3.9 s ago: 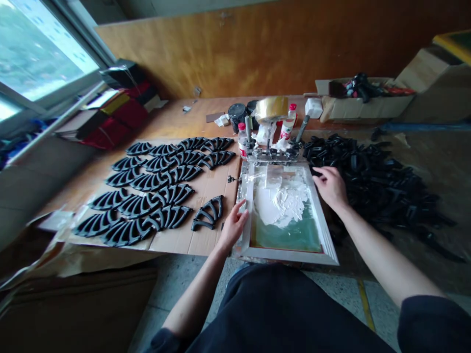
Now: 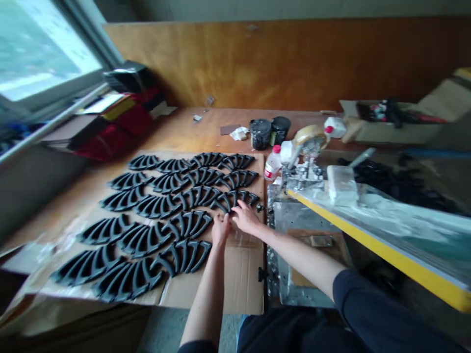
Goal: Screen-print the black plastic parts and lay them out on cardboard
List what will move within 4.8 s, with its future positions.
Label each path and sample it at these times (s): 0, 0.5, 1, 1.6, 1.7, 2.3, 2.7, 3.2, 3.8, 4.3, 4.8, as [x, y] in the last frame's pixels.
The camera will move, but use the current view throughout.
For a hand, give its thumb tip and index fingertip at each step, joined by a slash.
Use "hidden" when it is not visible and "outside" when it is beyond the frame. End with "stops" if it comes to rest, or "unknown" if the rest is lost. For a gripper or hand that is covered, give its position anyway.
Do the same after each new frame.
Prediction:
screen-printing frame with yellow edge: [379, 221] [379, 221] [379, 221] [379, 221] [379, 221] outside [359, 270] [344, 260] [378, 278] [428, 218] [428, 218]
small ink-covered squeegee: [341, 185] [341, 185] [341, 185] [341, 185] [341, 185] [341, 185] [341, 185] [373, 295] [395, 200] stops
curved black plastic part: [244, 198] [253, 205] stops
curved black plastic part: [235, 199] [245, 206] stops
curved black plastic part: [227, 201] [236, 206] stops
curved black plastic part: hidden hidden hidden [359, 230] [365, 230] [336, 263] hidden hidden hidden [334, 259] [252, 253]
left hand: [229, 214]/[224, 215] [239, 248]/[233, 243] [275, 249]/[265, 241] [282, 255]/[271, 247] [281, 257]/[270, 248] [334, 221]/[330, 226] [310, 266]/[295, 247] [302, 263]/[291, 246] [309, 259]/[299, 244] [334, 243]/[327, 238] [258, 253]/[253, 260]
right hand: [235, 219]/[233, 211] [428, 297]/[404, 273] [389, 248]/[379, 250] [354, 234]/[355, 227] [361, 234]/[359, 226] [333, 266]/[320, 256] [370, 222]/[369, 204] [351, 272]/[340, 277] [350, 215]/[346, 196] [332, 256]/[335, 257] [376, 266]/[362, 264]

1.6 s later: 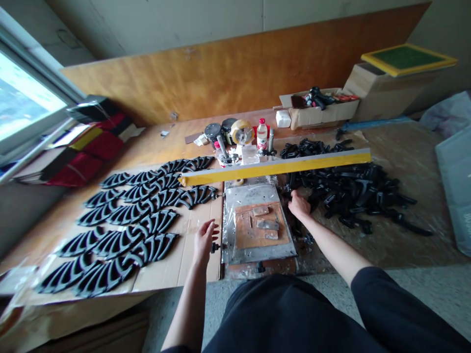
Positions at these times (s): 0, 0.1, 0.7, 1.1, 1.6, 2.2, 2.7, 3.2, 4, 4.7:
screen-printing frame with yellow edge: [271, 167] [271, 167] [275, 166] [264, 217] [263, 216] [265, 216] [277, 165] [277, 165] [279, 173] [267, 216]
small ink-covered squeegee: [250, 155] [250, 155] [250, 155] [250, 155] [258, 227] [247, 157] [247, 157] [247, 157] [247, 157] [248, 217]
curved black plastic part: [290, 195] [294, 194] [257, 219] hidden hidden hidden [258, 218] [198, 228] [201, 234] [203, 238]
left hand: [214, 222]/[215, 221] [212, 223]/[213, 222] [203, 176]/[218, 184] [232, 224]/[230, 215] [236, 226]/[233, 218] [223, 216]/[228, 211] [228, 198]/[238, 199] [208, 229]/[207, 237] [203, 183]/[220, 184] [236, 230]/[233, 221]
right hand: [291, 201]/[293, 195] [295, 199]/[296, 193] [263, 224]/[254, 220] [279, 183]/[278, 170] [268, 223]/[260, 229] [260, 181]/[257, 167] [263, 218]/[267, 219] [304, 220]/[296, 222] [262, 216]/[265, 212] [261, 216]/[258, 217]

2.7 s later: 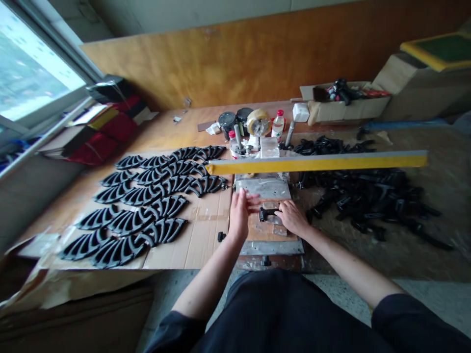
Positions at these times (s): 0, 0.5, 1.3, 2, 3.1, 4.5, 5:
screen-printing frame with yellow edge: [302, 162] [302, 162] [301, 170] [277, 212] [302, 166] [304, 161] [277, 211]
small ink-covered squeegee: [269, 148] [269, 148] [269, 148] [265, 211] [267, 150] stops
curved black plastic part: [269, 213] [208, 217] [211, 222] [213, 227] stops
curved black plastic part: hidden hidden [269, 213] hidden [205, 232] stops
left hand: [244, 190]/[252, 192] [217, 219]/[216, 226] [223, 172]/[239, 175] [245, 222]/[242, 214] [222, 172]/[234, 171] [223, 168]/[238, 174] [245, 219]/[240, 209]
right hand: [274, 214]/[277, 215] [316, 220]/[306, 221] [273, 211]/[276, 208] [273, 212]/[269, 213] unknown

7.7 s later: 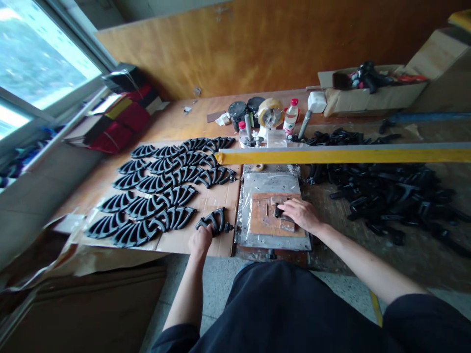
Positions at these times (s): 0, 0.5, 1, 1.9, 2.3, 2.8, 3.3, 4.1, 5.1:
screen-printing frame with yellow edge: [324, 154] [315, 166] [285, 207] [286, 209] [310, 180] [318, 155] [318, 155] [289, 207] [285, 207]
small ink-covered squeegee: [277, 139] [277, 139] [275, 182] [276, 184] [278, 139] [278, 139] [278, 139] [278, 139] [277, 207]
curved black plastic part: [283, 210] [280, 210] hidden hidden [279, 211] [253, 218] [202, 231] stops
left hand: [211, 225]/[208, 231] [228, 161]/[251, 161] [254, 217]/[250, 207] [252, 214]/[248, 205] [230, 170]/[245, 170] [254, 217]/[260, 223] [209, 226]/[209, 238] [248, 210]/[250, 204] [253, 216]/[249, 208]
right hand: [284, 211]/[277, 207] [295, 204]/[287, 202] [276, 188]/[274, 178] [276, 190]/[269, 177] [315, 174]/[314, 176] [280, 214]/[280, 215] [347, 192]/[343, 189] [317, 181]/[311, 175] [280, 210]/[273, 207]

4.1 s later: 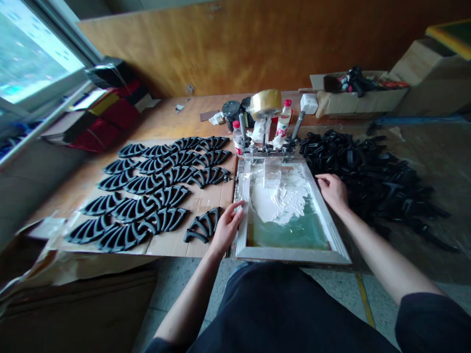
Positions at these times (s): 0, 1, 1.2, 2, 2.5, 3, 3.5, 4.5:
screen-printing frame with yellow edge: [283, 206] [280, 206] [283, 207] [300, 155] stops
small ink-covered squeegee: [272, 175] [271, 206] [271, 138] stops
curved black plastic part: [218, 217] [218, 217] [218, 217] [218, 217] [218, 217] [218, 217] [213, 217] [220, 193]
curved black plastic part: [211, 221] [211, 221] [211, 221] [211, 221] [211, 221] [211, 221] [205, 221] [212, 194]
curved black plastic part: [204, 226] [204, 226] [204, 226] [204, 226] [204, 226] [204, 226] [192, 228] [202, 193]
curved black plastic part: [196, 235] [196, 235] [196, 235] [196, 235] [196, 235] [196, 235] [189, 235] [196, 196]
curved black plastic part: hidden hidden hidden [254, 215] [183, 248] [189, 243] [182, 246] [188, 201]
curved black plastic part: hidden hidden hidden hidden [339, 194] [267, 208] [271, 209] [264, 210]
left hand: [243, 209]/[245, 204] [247, 216]/[244, 207] [245, 210]/[242, 200] [253, 218]/[256, 218] [189, 248]/[183, 250] [195, 241]/[189, 246] [218, 230]/[205, 224] [216, 204]/[209, 193]
right hand: [310, 180]/[305, 174] [274, 209]/[268, 206] [273, 172]/[270, 156] [272, 217]/[270, 219] [336, 196]/[333, 192] [261, 219]/[260, 204] [216, 225]/[215, 223] [254, 217]/[247, 202]

